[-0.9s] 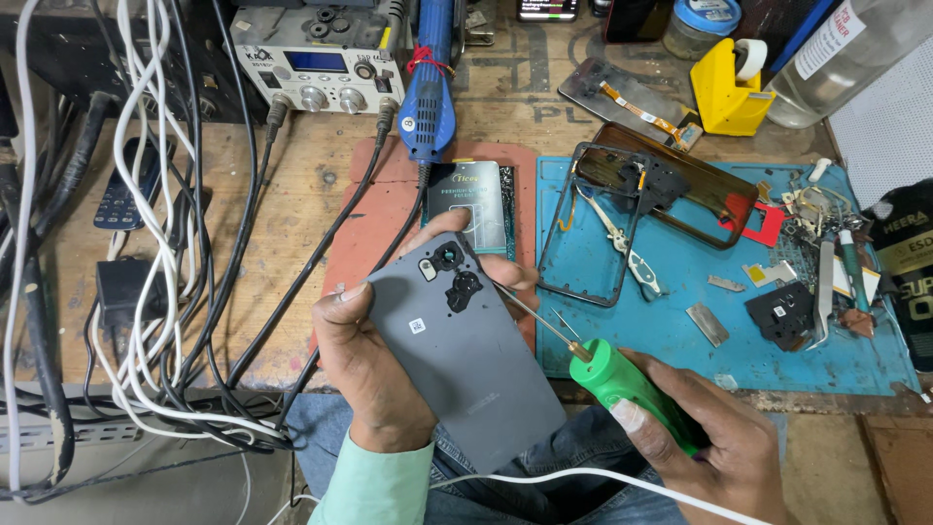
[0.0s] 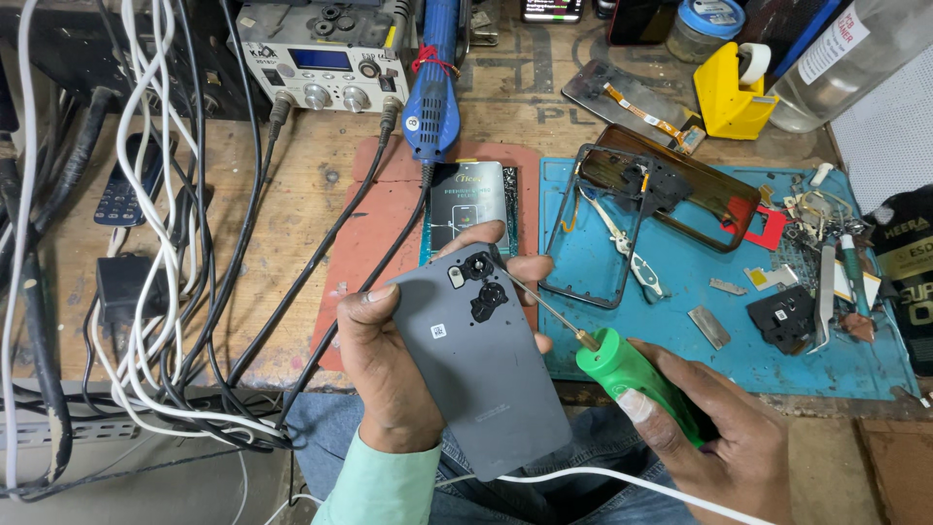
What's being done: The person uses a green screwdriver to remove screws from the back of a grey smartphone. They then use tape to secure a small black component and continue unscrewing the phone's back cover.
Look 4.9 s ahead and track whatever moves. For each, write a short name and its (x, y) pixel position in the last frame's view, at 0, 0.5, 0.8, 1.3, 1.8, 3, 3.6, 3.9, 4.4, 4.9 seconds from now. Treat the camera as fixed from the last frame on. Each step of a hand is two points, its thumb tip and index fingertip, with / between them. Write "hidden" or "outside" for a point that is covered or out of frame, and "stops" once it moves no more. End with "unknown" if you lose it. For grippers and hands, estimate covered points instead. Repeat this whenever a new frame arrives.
grey smartphone: (475, 362) (434, 387) (431, 390) (439, 397) (437, 398) (454, 395) (206, 316) (345, 349) (454, 396) (461, 392)
green-handled screwdriver: (641, 385) (658, 403) (683, 408) (662, 419) (680, 415) (695, 400) (718, 399) (673, 411) stops
left hand: (381, 287)/(491, 230) (361, 272)/(491, 248) (346, 276)/(483, 247) (357, 277)/(505, 261) (355, 280)/(506, 262) (364, 290)/(504, 265) (198, 342)/(197, 204) (234, 361)/(318, 222) (355, 338)/(493, 257) (368, 340)/(503, 263)
right hand: (637, 402)/(648, 352) (653, 426)/(663, 366) (679, 434)/(679, 367) (657, 448)/(666, 373) (675, 442)/(677, 376) (695, 426)/(704, 360) (729, 418)/(739, 367) (674, 440)/(681, 362) (658, 426)/(673, 373) (657, 430)/(675, 361)

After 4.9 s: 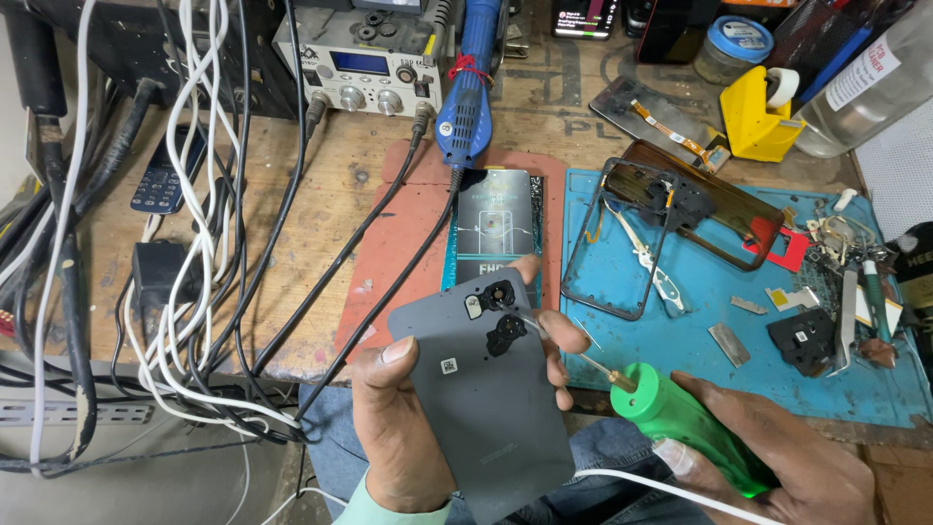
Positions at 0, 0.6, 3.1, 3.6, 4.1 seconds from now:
grey smartphone: (481, 394) (476, 394) hidden (276, 417) (345, 404)
green-handled screwdriver: (682, 423) (685, 427) (381, 174) (298, 208) (298, 208)
right hand: (668, 446)/(688, 377) (669, 443)/(692, 390) (360, 177)/(404, 167) (539, 181)/(503, 151) (674, 236)/(610, 202)

